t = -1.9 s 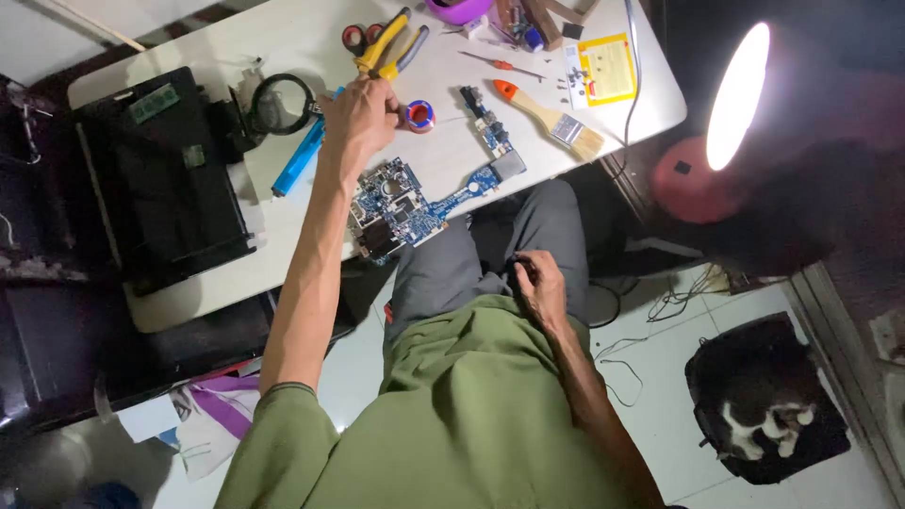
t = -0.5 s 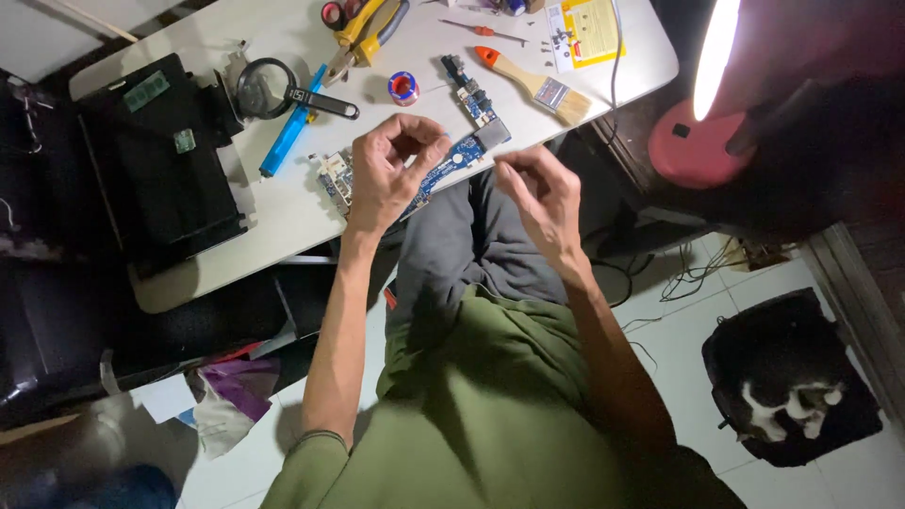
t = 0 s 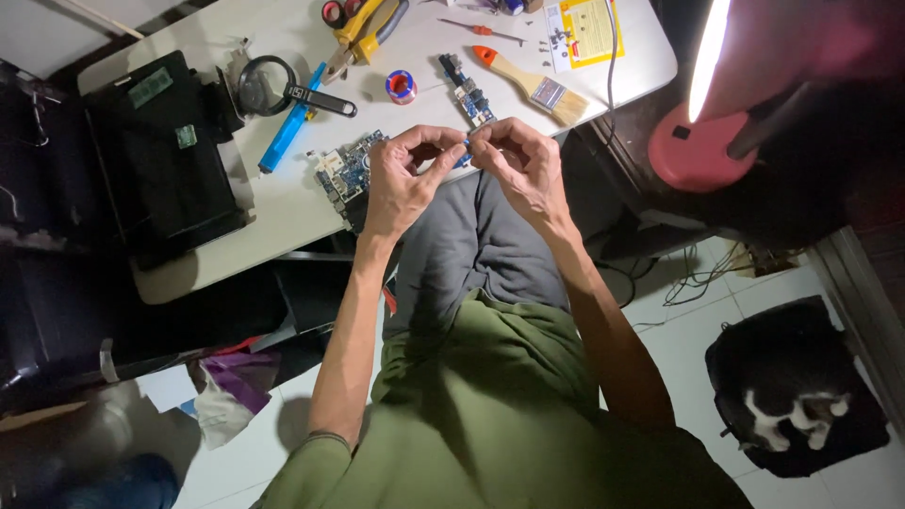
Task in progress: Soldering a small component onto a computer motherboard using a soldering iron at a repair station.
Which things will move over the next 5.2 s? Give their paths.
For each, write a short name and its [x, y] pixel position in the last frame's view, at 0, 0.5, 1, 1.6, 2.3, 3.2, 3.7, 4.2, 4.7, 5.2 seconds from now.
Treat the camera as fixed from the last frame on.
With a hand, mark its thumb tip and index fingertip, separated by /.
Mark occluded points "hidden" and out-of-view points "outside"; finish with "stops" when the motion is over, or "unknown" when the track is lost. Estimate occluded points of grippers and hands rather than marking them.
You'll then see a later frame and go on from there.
tiny electronic component: [467, 140] [486, 134] [472, 131] hidden hidden [295, 160] [299, 154] [341, 149] [449, 145] [454, 143]
left hand: [463, 148]/[463, 140] [482, 138]/[481, 131] [467, 138]/[469, 132] [327, 144]/[323, 136] [287, 177]/[284, 171] [296, 169]/[292, 160] [297, 168]/[295, 160] [342, 156]/[340, 142] [444, 156]/[448, 145] [447, 158]/[451, 144]
right hand: [473, 143]/[471, 141] [486, 135]/[490, 132] [473, 135]/[476, 137] [625, 76]/[605, 76] [629, 57]/[613, 36] [631, 54]/[613, 34] [631, 55]/[613, 39] [625, 56]/[610, 34] stops

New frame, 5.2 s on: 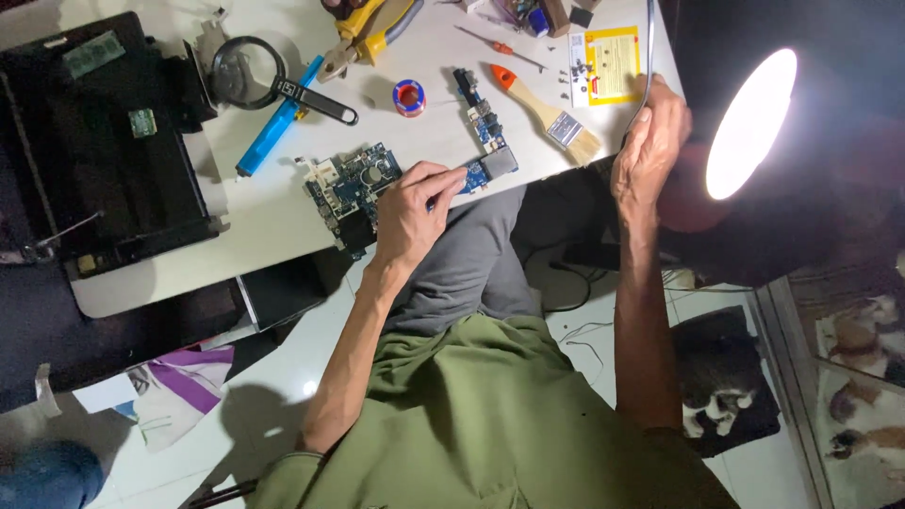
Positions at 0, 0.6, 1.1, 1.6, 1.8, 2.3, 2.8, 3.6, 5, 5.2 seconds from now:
left hand: [460, 186]/[465, 173] [458, 191]/[464, 175] [459, 194]/[461, 172] [447, 184]/[445, 170] [448, 182]/[446, 174] [449, 181]/[447, 176] [441, 181]/[438, 178] [452, 174]/[451, 169] [451, 164]/[450, 158] [450, 164]/[449, 158]
right hand: [649, 113]/[639, 81] [648, 110]/[637, 79] [608, 135]/[632, 95] [583, 169]/[611, 146] [546, 206]/[551, 191] [484, 255]/[478, 256] [395, 171]/[394, 163] [733, 207]/[783, 200] [588, 244]/[625, 233] [557, 234]/[580, 217]

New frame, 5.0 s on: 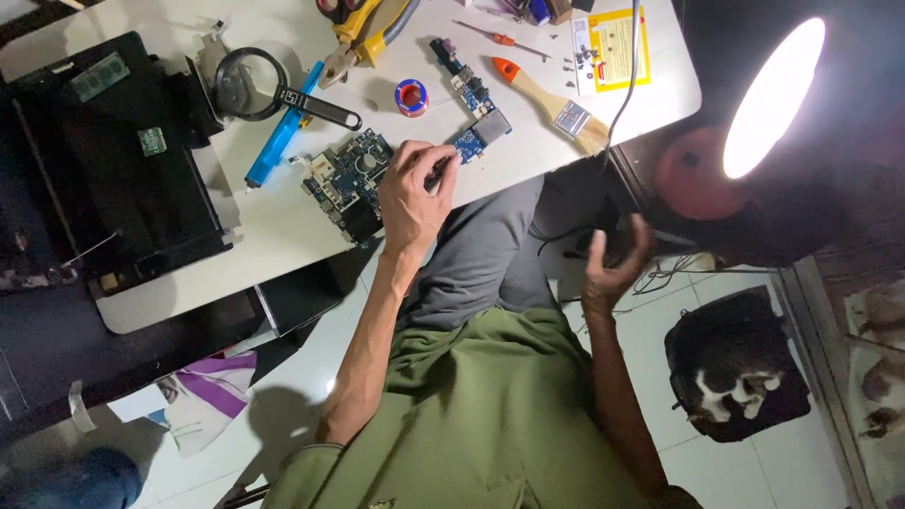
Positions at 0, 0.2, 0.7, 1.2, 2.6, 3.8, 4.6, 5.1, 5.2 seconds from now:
tiny electronic component: hidden hidden hidden hidden [459, 154] [480, 151] stops
left hand: [456, 158]/[455, 152] [455, 158]/[454, 152] [457, 158]/[452, 153] [457, 158]/[452, 151] [456, 156]/[452, 152] [471, 155]/[479, 149] stops
right hand: [601, 231]/[640, 217] [569, 222]/[592, 204] [561, 208]/[574, 192] [557, 205]/[564, 193] [523, 160]/[520, 141] [493, 156]/[492, 144] [492, 157]/[492, 147] stops

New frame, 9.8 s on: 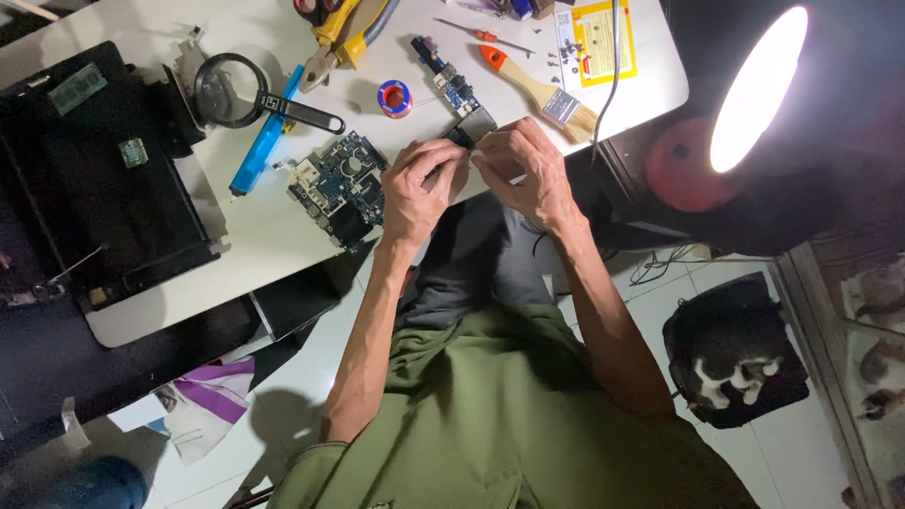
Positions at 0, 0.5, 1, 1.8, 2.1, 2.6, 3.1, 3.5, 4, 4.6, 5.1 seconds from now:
tiny electronic component: [470, 151] [466, 145] [440, 147] stops
left hand: [456, 154]/[464, 152] [455, 151]/[462, 146] [437, 155]/[436, 144] [447, 159]/[440, 149] [443, 159]/[440, 153] [445, 161]/[440, 156] [445, 162]/[441, 156] [445, 160]/[439, 155] [447, 162]/[440, 153] [446, 160]/[441, 156] [438, 160]/[434, 153]
right hand: [478, 161]/[478, 146] [481, 162]/[484, 141] [499, 200]/[500, 201] [442, 269]/[446, 258] [443, 268]/[446, 259] [445, 267]/[447, 258] [445, 267]/[448, 260] [445, 267]/[448, 260] [445, 267]/[448, 259] [440, 266]/[444, 260] [533, 35]/outside

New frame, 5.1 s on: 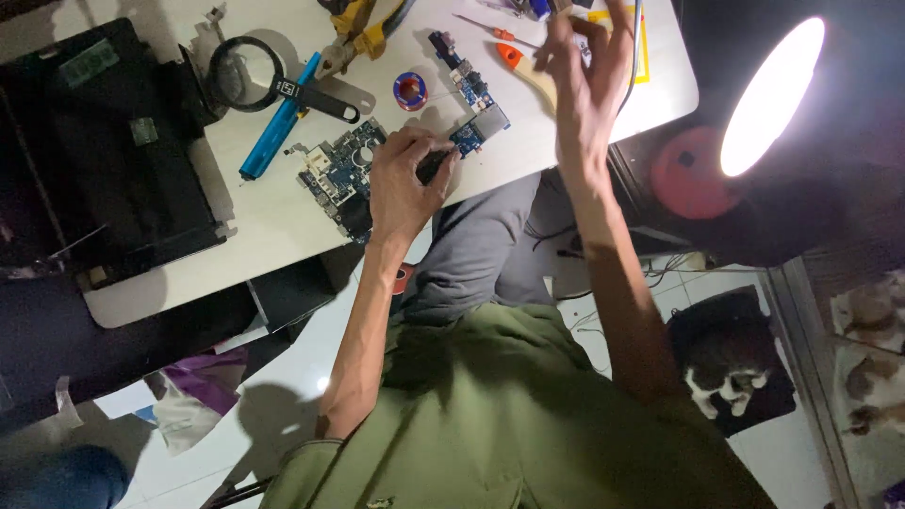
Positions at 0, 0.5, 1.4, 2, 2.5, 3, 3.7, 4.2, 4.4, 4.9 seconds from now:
orange soldering iron: hidden hidden [553, 166] [546, 189] [541, 191] stops
right hand: [560, 33]/outside outside [543, 171]/[564, 158] [544, 188]/[550, 176] [543, 188]/[549, 175] [536, 190]/[546, 177] [538, 185]/[546, 170] stops

